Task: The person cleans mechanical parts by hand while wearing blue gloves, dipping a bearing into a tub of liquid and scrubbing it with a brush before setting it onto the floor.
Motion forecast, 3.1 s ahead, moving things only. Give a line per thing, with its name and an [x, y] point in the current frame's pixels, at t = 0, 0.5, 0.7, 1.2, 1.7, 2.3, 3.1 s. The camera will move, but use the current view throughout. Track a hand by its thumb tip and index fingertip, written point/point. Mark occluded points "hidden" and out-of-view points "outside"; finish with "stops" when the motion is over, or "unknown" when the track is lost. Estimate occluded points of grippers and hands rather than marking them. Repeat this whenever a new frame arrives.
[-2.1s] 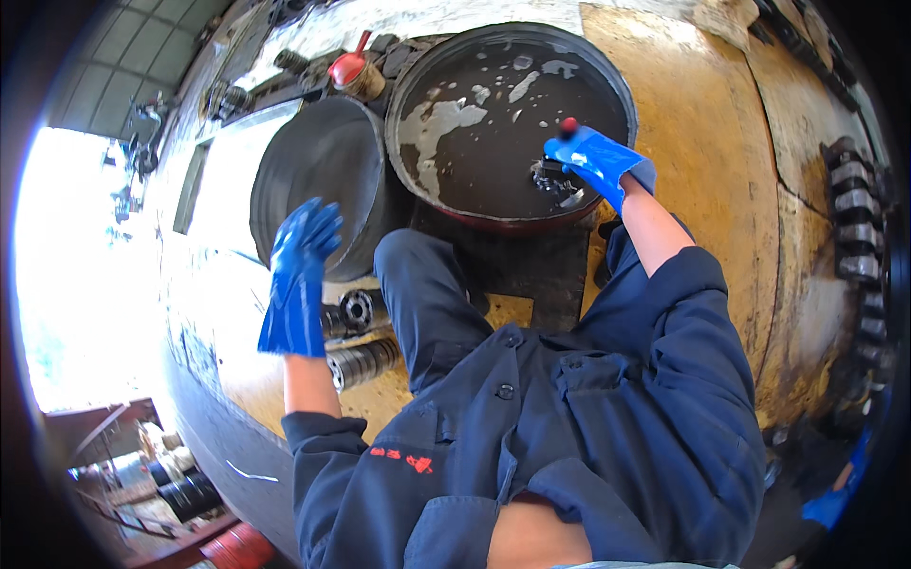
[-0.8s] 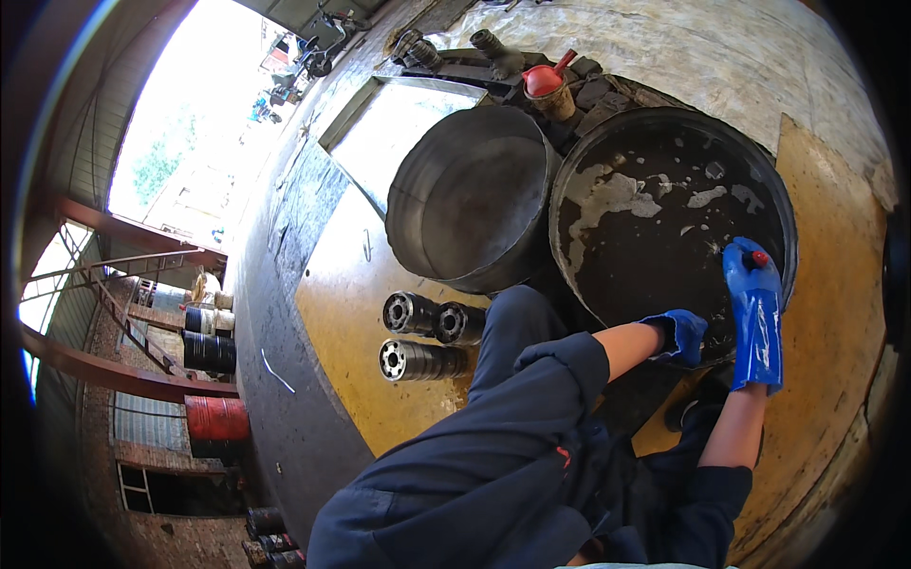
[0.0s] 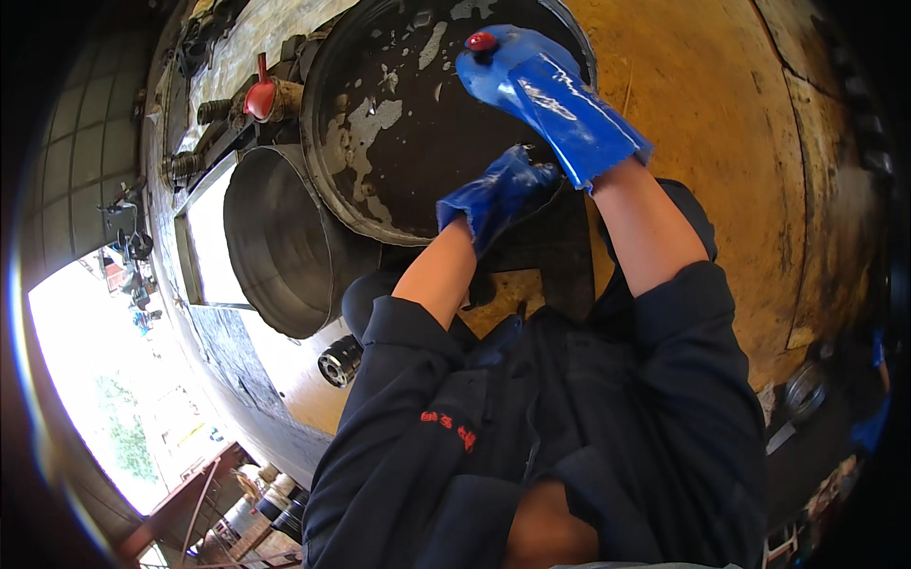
brush with red-tipped black handle: [481, 57] [467, 68] [469, 98] [486, 121] [431, 139] [455, 130] [457, 145]
round steel bearing: hidden [429, 153] [412, 161] [417, 160] [411, 165] [414, 161] [423, 172]
left hand: [564, 167]/[557, 160] [441, 157]/[444, 157] [414, 165]/[420, 166] [425, 177]/[423, 166] [420, 188]/[417, 169] [413, 180]/[418, 167] [393, 164]/[401, 161]
right hand: [471, 56]/[486, 51] [466, 73]/[483, 69] [467, 103]/[483, 100] [472, 122]/[478, 132] [418, 152]/[429, 160] [440, 140]/[452, 149] [438, 164]/[455, 172]

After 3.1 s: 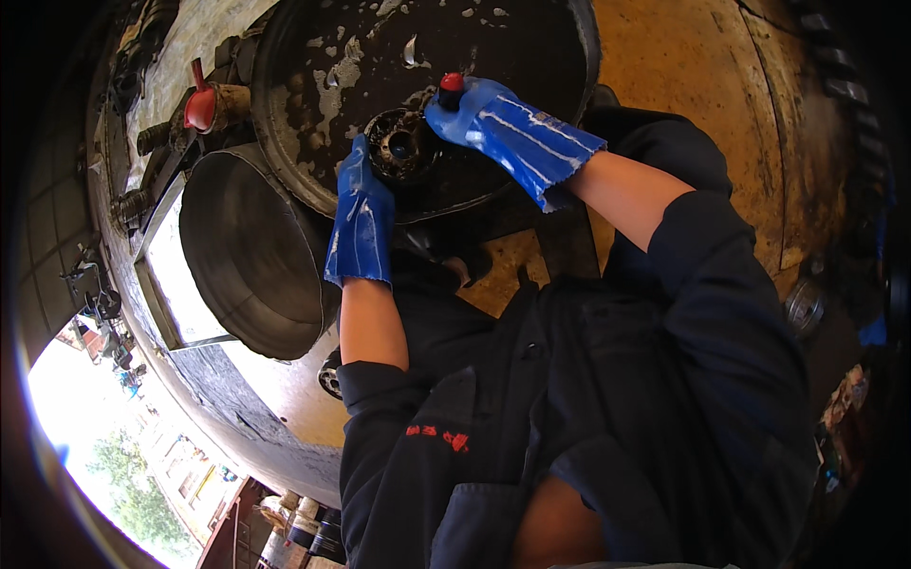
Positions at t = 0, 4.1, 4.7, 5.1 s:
brush with red-tipped black handle: [444, 102] [458, 102] [469, 98] [420, 141]
left hand: [366, 140]/[372, 138] [414, 114]/[401, 120] [408, 134]/[377, 137] [417, 112]/[394, 123]
right hand: [427, 127]/[444, 134] [453, 119]/[452, 130] [469, 123]/[446, 124] [430, 156]/[428, 137]

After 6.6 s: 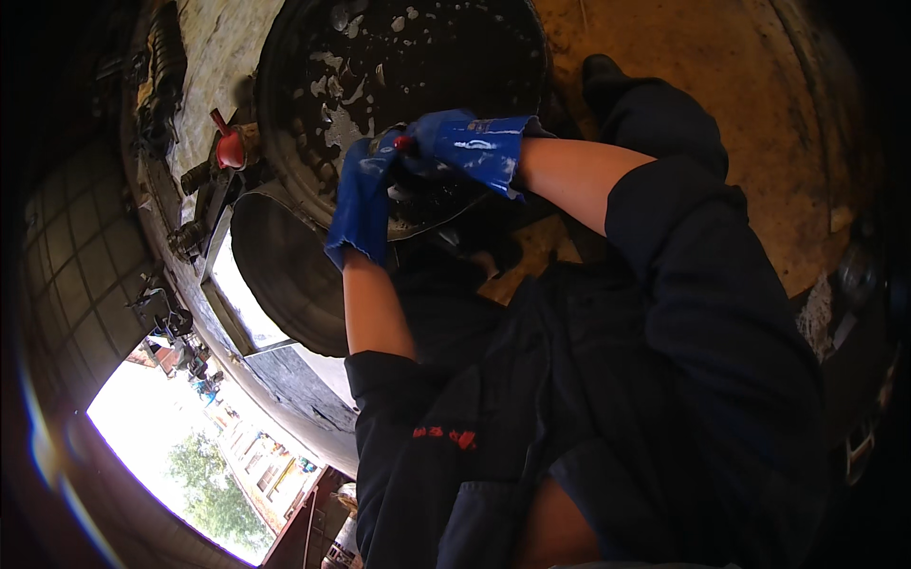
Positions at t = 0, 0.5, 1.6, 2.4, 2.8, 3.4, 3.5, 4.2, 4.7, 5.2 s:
brush with red-tipped black handle: [407, 148] [404, 93] [397, 75] [421, 101] [417, 110] [411, 133] [409, 137] [420, 108] [391, 133] [415, 106]
left hand: [390, 141]/[384, 142] [404, 180]/[386, 165] [397, 175]/[384, 160] [397, 161]/[402, 146] [396, 172]/[411, 162] [396, 162]/[399, 150] [392, 164]/[397, 151] [395, 187]/[389, 176] [394, 177]/[382, 173] [375, 172]/[379, 162]
right hand: [404, 167]/[416, 156] [391, 107]/[413, 118] [394, 105]/[412, 91] [413, 122]/[423, 121] [416, 108]/[431, 97] [422, 151]/[430, 146] [425, 154]/[431, 148] [414, 127]/[422, 131] [382, 157]/[399, 164] [399, 117]/[412, 128]

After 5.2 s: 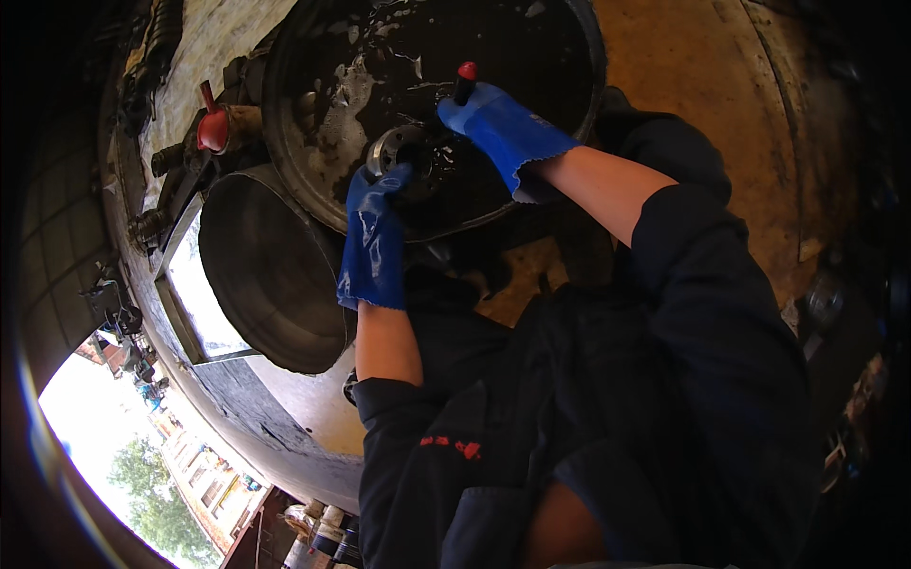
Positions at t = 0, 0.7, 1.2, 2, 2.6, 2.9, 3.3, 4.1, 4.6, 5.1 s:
brush with red-tipped black handle: [460, 100] [439, 140] [414, 157] [417, 140] [458, 113] [457, 112] [424, 157] [423, 148] [474, 114] [428, 162]
round steel bearing: [403, 159] [404, 164] [400, 166] [408, 160] [405, 154] [406, 157] [401, 178] [410, 175] [409, 150] [423, 174]
left hand: [396, 163]/[397, 155] [365, 153]/[385, 150] [371, 152]/[391, 159] [384, 145]/[392, 154] [410, 149]/[388, 160] [407, 129]/[388, 141] [407, 137]/[396, 147] [403, 147]/[385, 152] [422, 155]/[381, 157] [423, 151]/[403, 154]
right hand: [443, 106]/[450, 122] [424, 157]/[436, 150] [417, 165]/[414, 148] [419, 157]/[429, 146] [452, 139]/[433, 136] [442, 138]/[432, 142] [427, 172]/[428, 171] [434, 169]/[432, 166] [456, 142]/[446, 149] [434, 175]/[442, 167]

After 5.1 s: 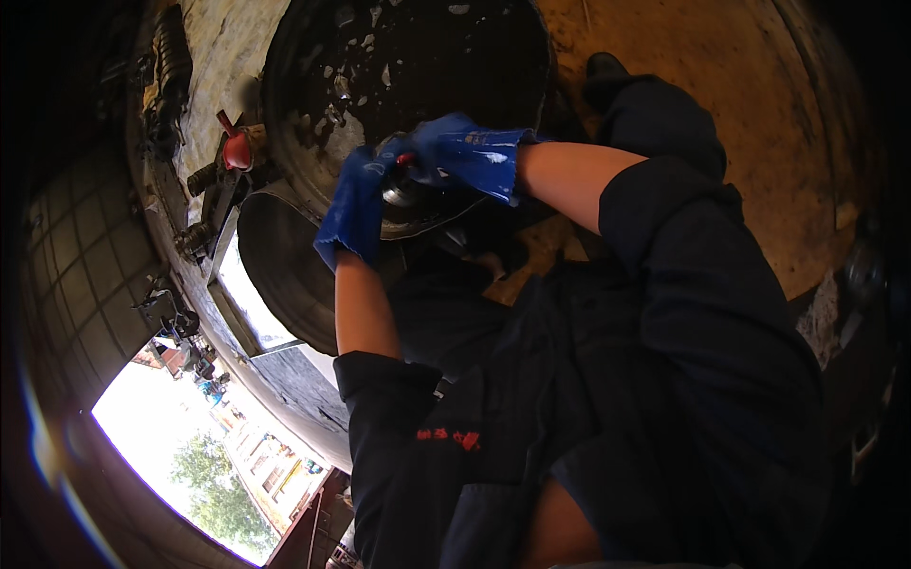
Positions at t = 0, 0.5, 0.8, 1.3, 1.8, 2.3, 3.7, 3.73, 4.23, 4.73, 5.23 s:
brush with red-tipped black handle: [408, 162] [418, 123] [426, 119] [410, 169] [422, 92] [374, 126] [426, 104] [437, 92] [371, 166] [433, 178] [410, 80]
round steel bearing: [400, 176] [389, 150] [391, 162] [396, 183] [395, 161] [397, 173] [380, 160] [383, 159] [392, 162] [397, 158] [404, 149]
left hand: [393, 157]/[383, 160] [397, 155]/[380, 165] [403, 159]/[390, 168] [386, 165]/[378, 170] [413, 172]/[393, 162] [415, 179]/[397, 161] [336, 164]/[349, 152] [338, 160]/[352, 147] [344, 161]/[372, 132] [347, 152]/[370, 141] [418, 157]/[409, 141]
right hand: [414, 174]/[424, 165] [412, 146]/[423, 150] [411, 150]/[429, 158] [414, 178]/[413, 164] [414, 105]/[436, 100] [363, 140]/[381, 133] [410, 100]/[428, 111] [416, 94]/[439, 105] [365, 174]/[350, 172] [438, 178]/[419, 183] [401, 86]/[407, 80]

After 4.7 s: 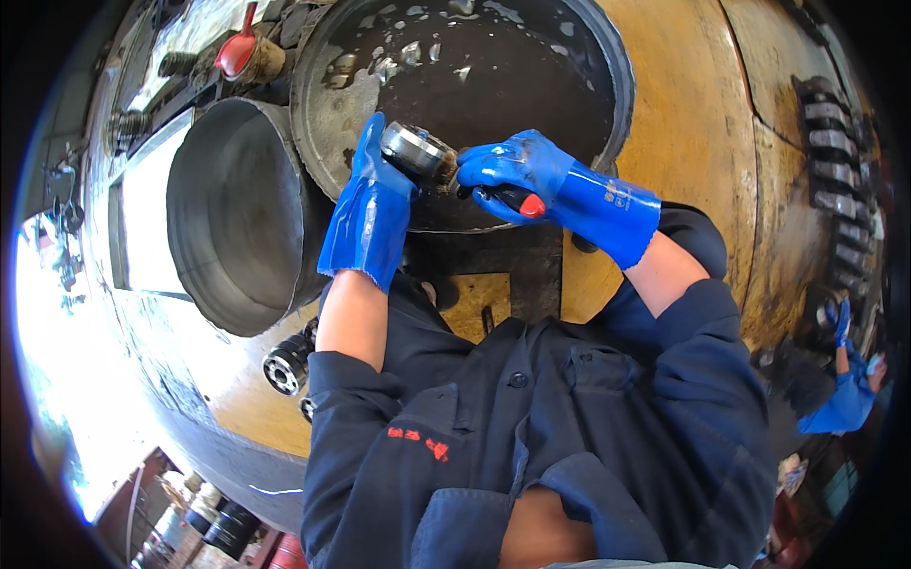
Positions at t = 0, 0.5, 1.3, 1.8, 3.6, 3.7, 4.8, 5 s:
brush with red-tipped black handle: [487, 191] [515, 98] [481, 81] [489, 110] [458, 102] [455, 103] [500, 113] [517, 142]
round steel bearing: [416, 154] [437, 149] [422, 149] [424, 153] [407, 159] [405, 161] [388, 140] [387, 137]
left hand: [375, 118]/[400, 122] [450, 163]/[441, 144] [427, 171]/[409, 174] [426, 180]/[430, 171] [407, 173]/[407, 168] [409, 174]/[408, 168] [375, 152]/[379, 144] [378, 149]/[383, 137]
right hand: [486, 192]/[475, 187] [506, 97]/[511, 96] [489, 96]/[495, 86] [482, 127]/[483, 131] [446, 120]/[443, 125] [448, 120]/[443, 125] [485, 117]/[491, 124] [509, 140]/[512, 137]

